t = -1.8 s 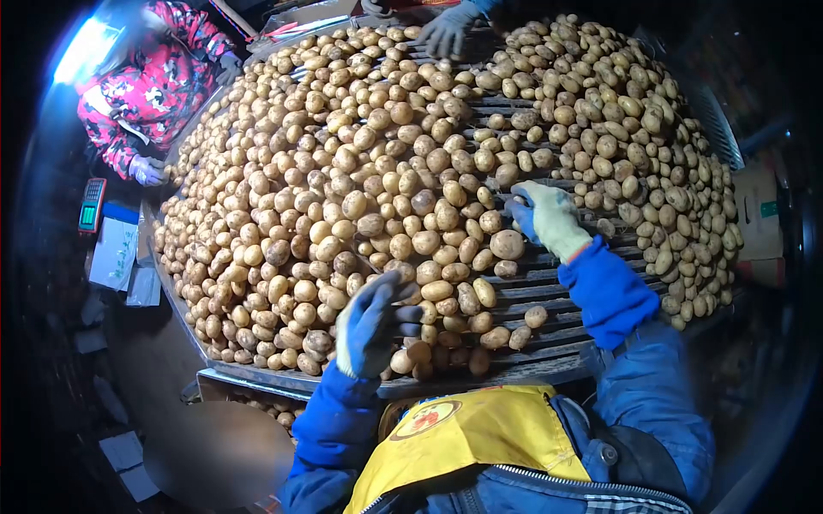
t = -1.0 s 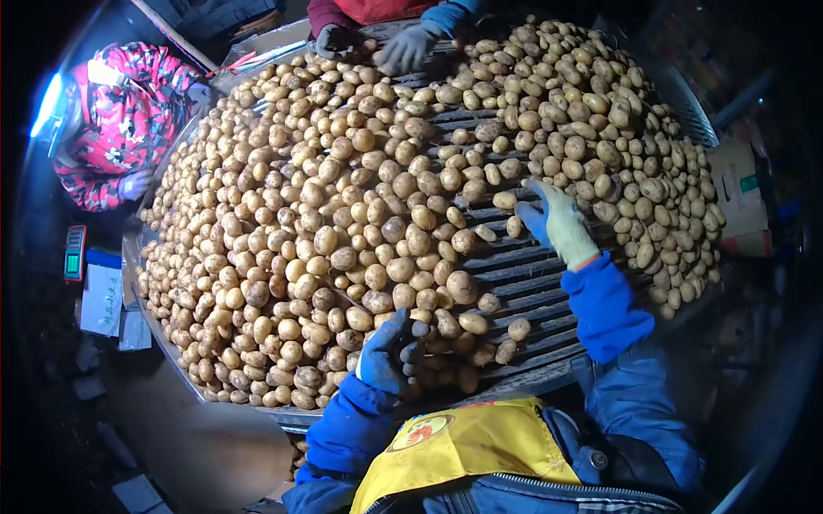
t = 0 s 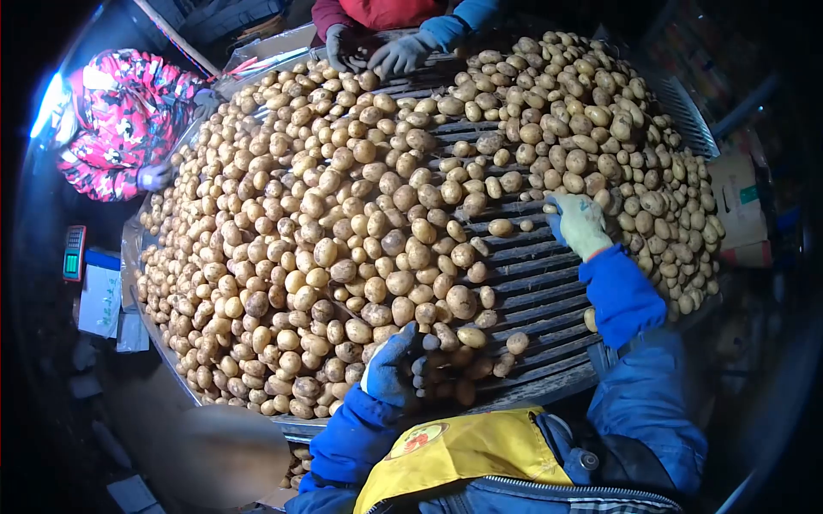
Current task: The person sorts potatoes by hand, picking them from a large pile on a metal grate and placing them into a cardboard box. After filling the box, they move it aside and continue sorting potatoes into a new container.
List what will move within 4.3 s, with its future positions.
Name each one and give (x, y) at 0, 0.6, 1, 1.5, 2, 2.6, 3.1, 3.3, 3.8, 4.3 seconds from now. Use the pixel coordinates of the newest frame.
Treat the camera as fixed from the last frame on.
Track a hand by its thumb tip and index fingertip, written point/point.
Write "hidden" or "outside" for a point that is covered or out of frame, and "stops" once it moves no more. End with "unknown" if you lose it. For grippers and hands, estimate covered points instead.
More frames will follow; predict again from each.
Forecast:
handful of small potatoes: hidden (423, 357) (431, 358) (426, 352) (426, 347) (428, 344) (421, 339) (419, 338) (424, 330) (425, 327)
left hand: (402, 324)/(428, 342) (390, 322)/(425, 316) (410, 322)/(439, 322) (411, 315)/(440, 318) (410, 313)/(439, 313) (405, 306)/(438, 303) (398, 306)/(430, 303) (396, 298)/(429, 292) (403, 291)/(432, 285) (399, 290)/(430, 286)
right hand: (551, 214)/(548, 199) (504, 246)/(503, 229) (524, 220)/(530, 199) (518, 200)/(531, 185) (513, 198)/(522, 188) (479, 263)/(480, 247) (535, 191)/(550, 190) (516, 204)/(519, 210) (487, 167)/(476, 153) (479, 151)/(464, 132)

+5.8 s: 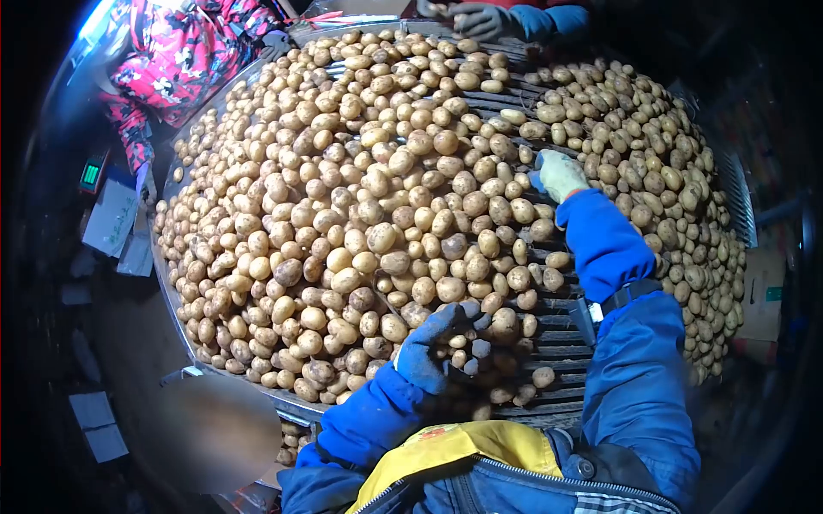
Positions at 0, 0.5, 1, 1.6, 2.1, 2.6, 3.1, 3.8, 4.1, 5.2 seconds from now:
handful of small potatoes: (460, 350) (441, 351) (463, 339) (459, 355) (451, 352) (447, 370) (392, 387) (268, 484) (254, 500) hidden
left hand: (441, 308)/(471, 307) (418, 313)/(449, 311) (436, 300)/(470, 295) (445, 317)/(474, 320) (435, 315)/(463, 316) (432, 335)/(472, 330) (360, 360)/(392, 349) (248, 479)/(248, 474) (241, 503)/(237, 496) (185, 445)/(188, 437)
right hand: (534, 176)/(542, 166) (539, 172)/(549, 166) (504, 270)/(500, 259) (552, 285)/(545, 268) (541, 282)/(538, 260) (471, 372)/(471, 334) (504, 333)/(503, 299) (283, 466)/(254, 431) (300, 448)/(263, 437) (309, 447)/(269, 436)

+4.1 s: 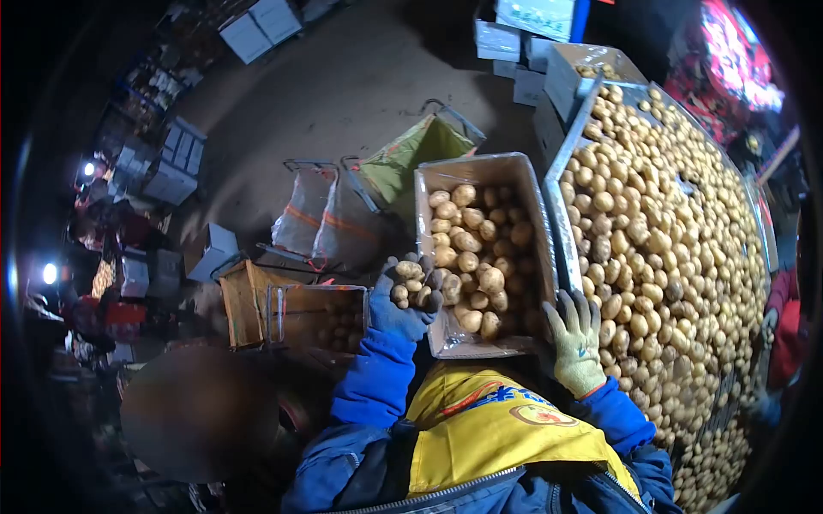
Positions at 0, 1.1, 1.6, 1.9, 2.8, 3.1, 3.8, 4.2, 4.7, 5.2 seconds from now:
large round potato: hidden hidden hidden hidden hidden hidden hidden (638, 509) (659, 483) (639, 466)
left hand: (388, 263)/(405, 259) (446, 168)/(453, 170) (622, 444)/(643, 443) (614, 451)/(637, 461) (642, 405)/(664, 396) (647, 409)/(667, 397) (624, 473)/(652, 473) (636, 472)/(646, 468) (668, 468)/(661, 469) (667, 458)/(657, 468)
right hand: (544, 344)/(552, 304) (555, 356)/(570, 318) (645, 467)/(663, 464) outside (704, 459)/(711, 461) (699, 440)/(708, 445) (621, 483)/(641, 476) (653, 505)/(653, 507) (655, 492)/(668, 484) (638, 496)/(640, 493)

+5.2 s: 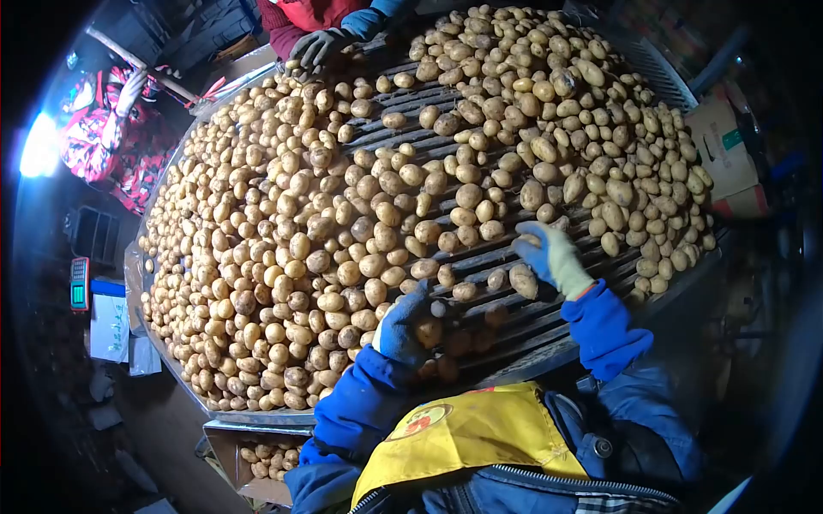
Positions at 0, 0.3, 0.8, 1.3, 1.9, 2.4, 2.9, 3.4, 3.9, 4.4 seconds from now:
large round potato: (428, 332) (426, 345) (437, 347) (375, 335) (379, 331) (348, 359) (301, 461) (292, 501) (291, 484) hidden
large mottled oval potato: (523, 281) (523, 281) (482, 289) (395, 313) (399, 313) (347, 355) (278, 471) (264, 503) hidden hidden
large brown oblong potato: hidden hidden hidden (370, 298) (372, 295) (332, 330) (276, 448) (271, 502) hidden hidden
round tan potato: hidden hidden hidden hidden hidden (448, 190) (282, 427) (277, 452) (275, 469) (274, 490)
left hand: (417, 284)/(444, 279) (427, 301)/(452, 302) (436, 307)/(453, 288) (336, 298)/(377, 266) (339, 295)/(379, 267) (305, 338)/(332, 309) (266, 455)/(269, 431) (265, 511)/(261, 488) (268, 486)/(272, 475) (272, 489)/(276, 470)
right hand: (519, 244)/(518, 233) (544, 265)/(537, 269) (478, 289)/(479, 264) (508, 211)/(509, 179) (464, 203)/(454, 194) (438, 208)/(434, 184) (275, 435)/(275, 414) (272, 478)/(257, 457) (279, 479)/(267, 459) (281, 493)/(261, 475)

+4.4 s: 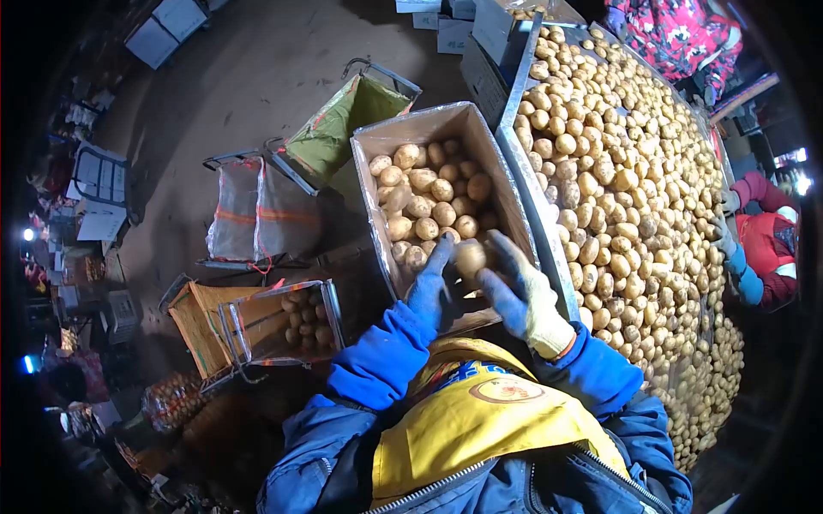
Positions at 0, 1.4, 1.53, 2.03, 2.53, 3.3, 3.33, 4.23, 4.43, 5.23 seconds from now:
left hand: (444, 239)/(476, 245) (421, 218)/(432, 205) (438, 242)/(447, 234) (376, 257)/(355, 239) (404, 276)/(389, 258) (406, 297)/(390, 266) (405, 297)/(390, 265) (403, 302)/(388, 262) (400, 298)/(386, 258) (408, 293)/(398, 289)
right hand: (485, 279)/(496, 238) (480, 213)/(480, 193) (479, 216)/(480, 194) (470, 285)/(465, 275) (475, 220)/(447, 229) (441, 255)/(425, 221) (437, 269)/(418, 237) (456, 215)/(456, 206) (400, 204)/(397, 191) (554, 313)/(553, 291)

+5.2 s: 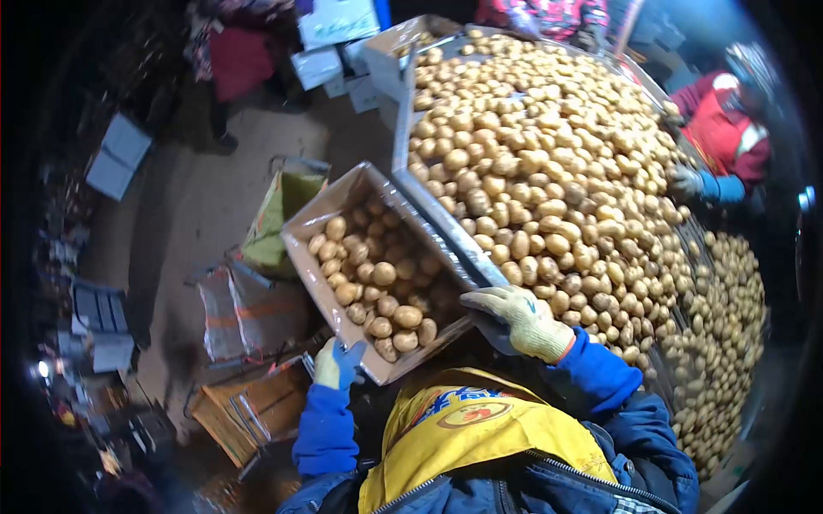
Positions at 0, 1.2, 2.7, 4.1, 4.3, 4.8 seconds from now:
left hand: (363, 344)/(357, 344) (627, 352)/(641, 342) (665, 369)/(654, 366) (661, 322)/(671, 341) (653, 316)/(666, 340) (647, 314)/(657, 333)
right hand: (482, 319)/(470, 300) (676, 381)/(699, 379) (657, 394)/(674, 370) (720, 381)/(707, 378) (703, 333)/(705, 329) (690, 330)/(694, 325)

